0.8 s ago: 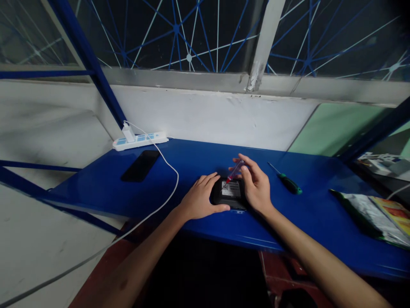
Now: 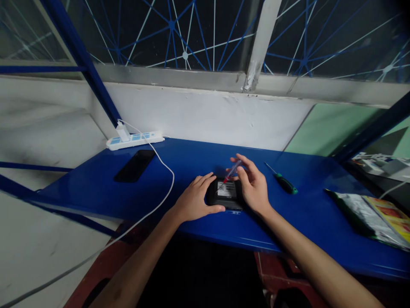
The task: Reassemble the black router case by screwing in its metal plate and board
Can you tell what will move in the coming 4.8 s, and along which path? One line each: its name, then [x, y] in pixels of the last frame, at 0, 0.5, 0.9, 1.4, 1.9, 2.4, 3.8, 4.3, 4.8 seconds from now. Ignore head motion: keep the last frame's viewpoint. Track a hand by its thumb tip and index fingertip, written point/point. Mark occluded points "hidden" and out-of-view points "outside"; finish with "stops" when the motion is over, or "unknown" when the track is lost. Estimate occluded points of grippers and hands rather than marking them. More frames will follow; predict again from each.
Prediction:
small screwdriver with clear and red handle: [230, 174] [231, 175] [231, 176] [231, 176] [230, 175] [234, 176] [247, 170] stops
right hand: [239, 168]/[236, 155] [239, 169]/[235, 157] [236, 169]/[234, 161] [240, 168]/[235, 156] [239, 169]/[236, 156] [238, 166]/[241, 157] [258, 156]/[257, 148] [257, 157]/[257, 148] [255, 158]/[256, 150]

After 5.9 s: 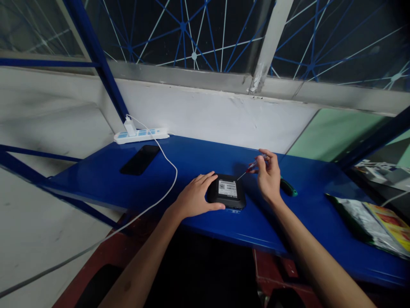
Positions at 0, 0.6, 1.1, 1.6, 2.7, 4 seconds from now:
small screwdriver with clear and red handle: [249, 169] [250, 167] [249, 169] [247, 179] stops
right hand: [260, 157]/[260, 150] [264, 156]/[260, 152] [258, 158]/[260, 150] [252, 163]/[252, 155] [257, 160]/[252, 157] [259, 160]/[251, 158]

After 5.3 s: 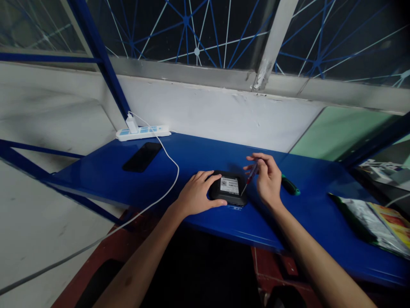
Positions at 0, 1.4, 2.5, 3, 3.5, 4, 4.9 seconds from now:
small screwdriver with clear and red handle: [249, 178] [235, 174] stops
right hand: [260, 158]/[253, 157] [237, 168]/[246, 157] [241, 167]/[243, 159] [243, 166]/[242, 156] stops

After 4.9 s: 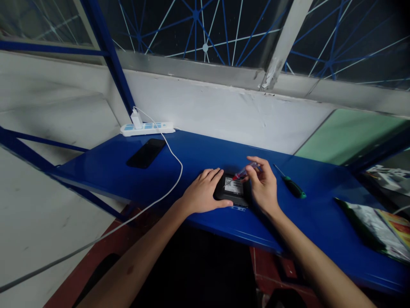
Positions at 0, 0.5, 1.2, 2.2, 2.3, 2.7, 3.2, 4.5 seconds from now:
small screwdriver with clear and red handle: [241, 175] [241, 175] [252, 168] [262, 171] [262, 171] [270, 180] stops
green and black screwdriver: [291, 184] [291, 184] [291, 184] [291, 184] [291, 184] [301, 175] [312, 174] [376, 170]
right hand: [247, 167]/[246, 159] [249, 166]/[249, 161] [259, 161]/[264, 151] [261, 170]/[266, 167] [262, 168]/[266, 166] [292, 168]/[293, 169] [284, 176]/[288, 175] [280, 167]/[278, 157]

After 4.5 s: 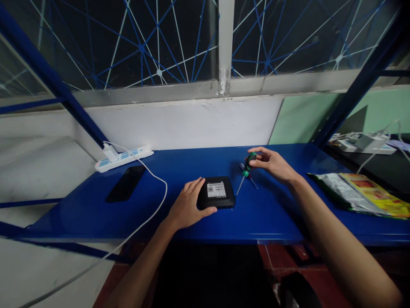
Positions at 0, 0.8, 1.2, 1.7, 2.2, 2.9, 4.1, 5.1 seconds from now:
green and black screwdriver: [247, 169] [244, 171] [248, 179] [263, 205] [257, 214] [253, 206] [251, 200] [258, 197]
right hand: [250, 163]/[248, 153] [251, 167]/[253, 154] [259, 178]/[265, 164] [275, 207]/[278, 200] [268, 217]/[265, 211] [268, 207]/[263, 200] [266, 199]/[263, 196] [276, 200]/[273, 193]

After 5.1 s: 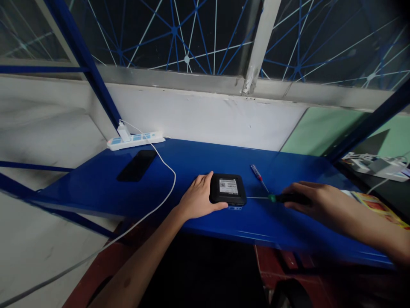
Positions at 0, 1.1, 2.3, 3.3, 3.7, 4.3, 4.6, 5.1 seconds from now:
green and black screwdriver: [280, 198] [293, 170] stops
black router cover with white label: [228, 189] [228, 189] [225, 180] [226, 183] [220, 181] [221, 179] [222, 180] [237, 163]
left hand: [228, 205]/[213, 172] [227, 203]/[215, 171] [219, 197]/[221, 164] [218, 201]/[223, 167] [212, 197]/[218, 164] [213, 196]/[218, 164] [213, 197]/[218, 163] [217, 200]/[223, 166]
right hand: [290, 205]/[286, 199] [268, 171]/[272, 168] [229, 191]/[231, 166] [231, 177]/[231, 167] [229, 204]/[226, 165] [229, 200]/[227, 164] [230, 201]/[228, 163] [242, 179]/[248, 148]

